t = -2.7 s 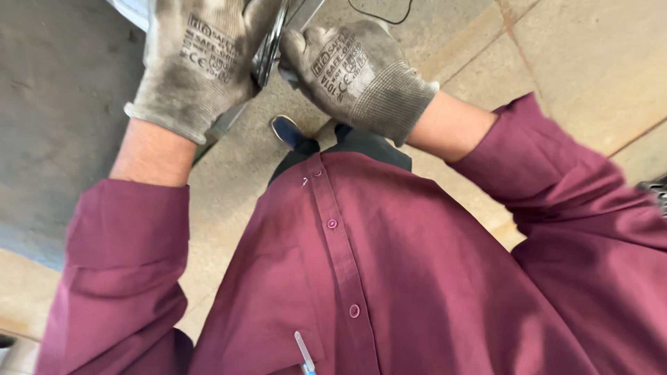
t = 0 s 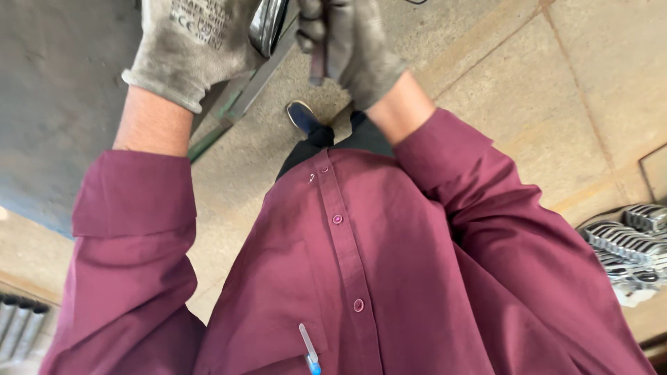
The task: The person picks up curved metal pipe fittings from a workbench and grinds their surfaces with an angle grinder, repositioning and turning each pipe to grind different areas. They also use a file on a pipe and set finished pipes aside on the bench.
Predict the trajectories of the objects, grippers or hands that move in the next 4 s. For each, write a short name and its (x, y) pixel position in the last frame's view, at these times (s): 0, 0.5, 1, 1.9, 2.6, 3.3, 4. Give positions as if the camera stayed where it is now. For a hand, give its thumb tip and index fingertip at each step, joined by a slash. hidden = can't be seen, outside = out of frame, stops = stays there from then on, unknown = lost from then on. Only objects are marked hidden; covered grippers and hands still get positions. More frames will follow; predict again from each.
curved steel pipe: (268, 23) (275, 18) (278, 21) hidden outside outside outside
red-handled deburring tool: (319, 54) hidden hidden hidden outside stops
right hand: outside (314, 11)/(320, 12) (307, 11)/(310, 18) outside outside (161, 140)/(151, 135) (195, 25)/(168, 6)

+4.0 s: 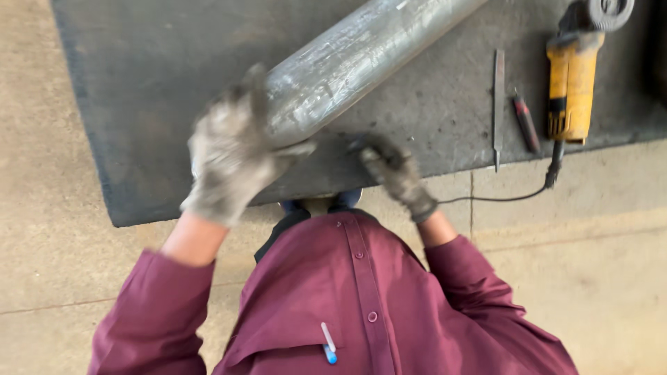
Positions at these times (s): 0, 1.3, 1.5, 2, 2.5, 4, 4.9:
curved steel pipe: (354, 60) (344, 91) (334, 96) (352, 79) (342, 90) (371, 59) (422, 42)
flat metal file: (498, 106) (343, 119) (342, 119) (324, 84) (328, 154) (275, 132) (489, 141)
left hand: (313, 148)/(254, 74) (282, 70)/(283, 74) (284, 70)/(280, 80) (279, 76)/(279, 71) (276, 75)/(282, 78) (299, 178)/(226, 107) (354, 112)/(380, 40)
right hand: (365, 156)/(359, 139) (365, 165)/(362, 127) (360, 156)/(359, 119) (348, 149)/(346, 115) (354, 155)/(350, 129) (342, 119)/(323, 89) (486, 170)/(497, 152)

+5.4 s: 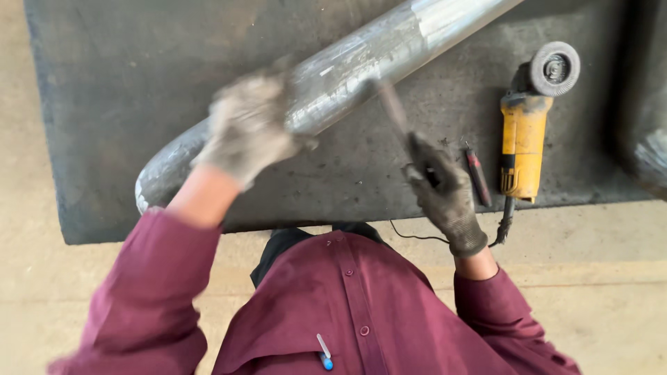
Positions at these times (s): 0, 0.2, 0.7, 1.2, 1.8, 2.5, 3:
curved steel pipe: (354, 73) (356, 70) (339, 71) (251, 28) (264, 37) (226, 50) hidden
flat metal file: (401, 123) (334, 85) (413, 150) (588, 146) (544, 161) stops
left hand: (331, 132)/(284, 89) (293, 171)/(239, 89) (353, 72)/(359, 33) (360, 10)/outside (213, 129)/(145, 70) (166, 155)/(69, 138) unknown
right hand: (408, 167)/(415, 134) (380, 122)/(379, 90) (414, 183)/(424, 157) (561, 185)/(586, 166) (529, 85)/(539, 61) (348, 165)/(351, 142) (312, 138)/(322, 95)

